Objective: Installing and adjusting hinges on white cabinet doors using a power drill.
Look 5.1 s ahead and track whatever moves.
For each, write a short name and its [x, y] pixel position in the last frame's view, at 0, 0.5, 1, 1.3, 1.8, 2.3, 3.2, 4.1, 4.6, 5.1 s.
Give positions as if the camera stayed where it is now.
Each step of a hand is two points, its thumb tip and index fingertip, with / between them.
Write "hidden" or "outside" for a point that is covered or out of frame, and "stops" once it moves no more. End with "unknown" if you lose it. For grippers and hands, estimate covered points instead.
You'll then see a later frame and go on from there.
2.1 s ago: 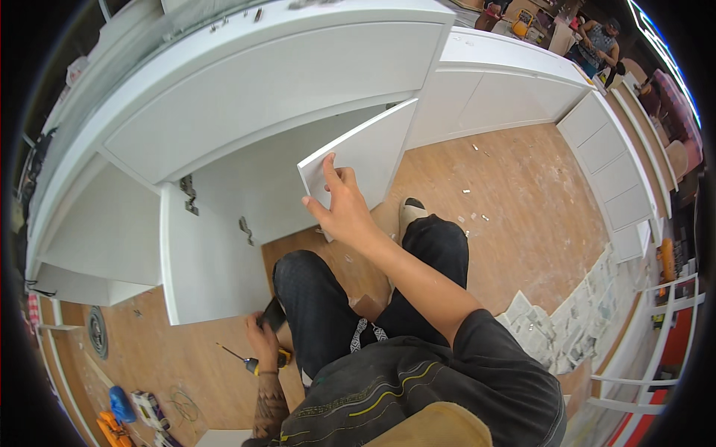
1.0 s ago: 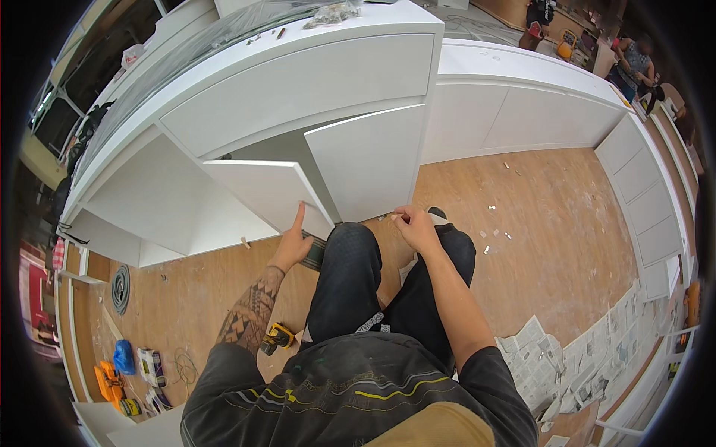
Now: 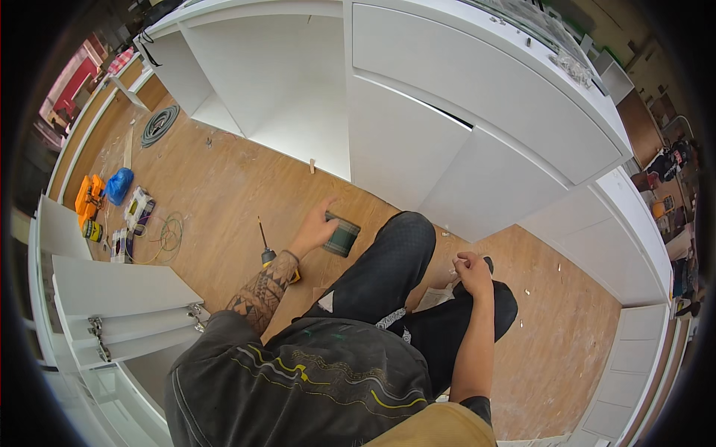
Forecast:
smartphone with dark glossy screen: [340, 235] [324, 265] [326, 238] [331, 184] outside hidden hidden hidden outside outside
left hand: [336, 223]/[336, 197] [324, 255]/[326, 234] [321, 232]/[323, 209] [319, 182]/[316, 157] outside outside [399, 129]/[404, 120] [459, 154]/[467, 134] [462, 143]/[473, 117] [454, 137]/[467, 113]
right hand: [455, 260]/[460, 257] [443, 260]/[449, 256] [444, 261]/[449, 259] [442, 261]/[448, 256] [442, 259]/[448, 256] [445, 259]/[450, 256] [453, 266]/[456, 264] [447, 260]/[451, 260] [441, 256]/[446, 255] [435, 255]/[441, 250]

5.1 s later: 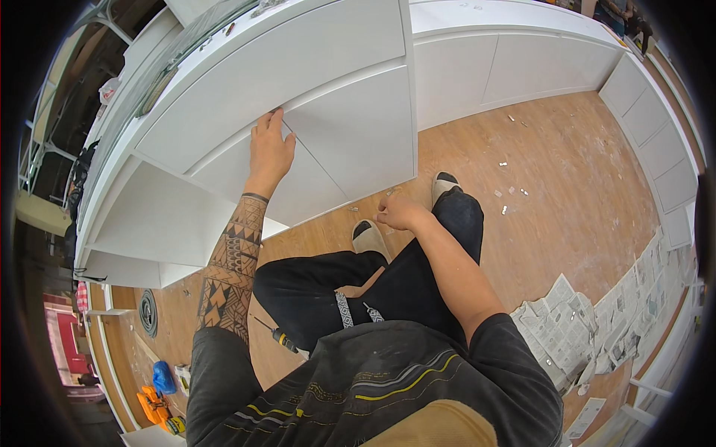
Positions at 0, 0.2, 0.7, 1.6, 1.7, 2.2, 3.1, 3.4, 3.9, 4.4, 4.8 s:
left hand: [290, 135]/[280, 110] [282, 139]/[271, 115] [288, 146]/[276, 117] [287, 148]/[261, 124] [288, 147]/[262, 123] [283, 151]/[262, 124] [270, 150]/[261, 124] stops
right hand: [378, 220]/[384, 211] [380, 218]/[385, 208] [387, 217]/[393, 211] [391, 215]/[398, 210] [391, 217]/[397, 212] [391, 215]/[397, 210] [385, 216]/[391, 210] [382, 216]/[389, 209] stops

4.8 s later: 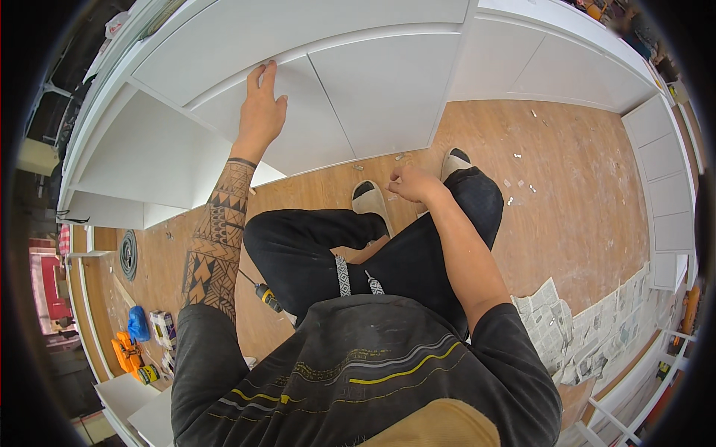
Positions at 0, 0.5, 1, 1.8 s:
yellow and black power drill: [268, 297] [268, 297] [287, 297] [266, 312]
left hand: [282, 97]/[273, 64] [206, 268]/[192, 254] [307, 301]/[294, 295] [268, 305]/[261, 297]
right hand: [389, 186]/[396, 179] [388, 180]/[390, 172] [346, 82]/[334, 65] [304, 85]/[301, 64]

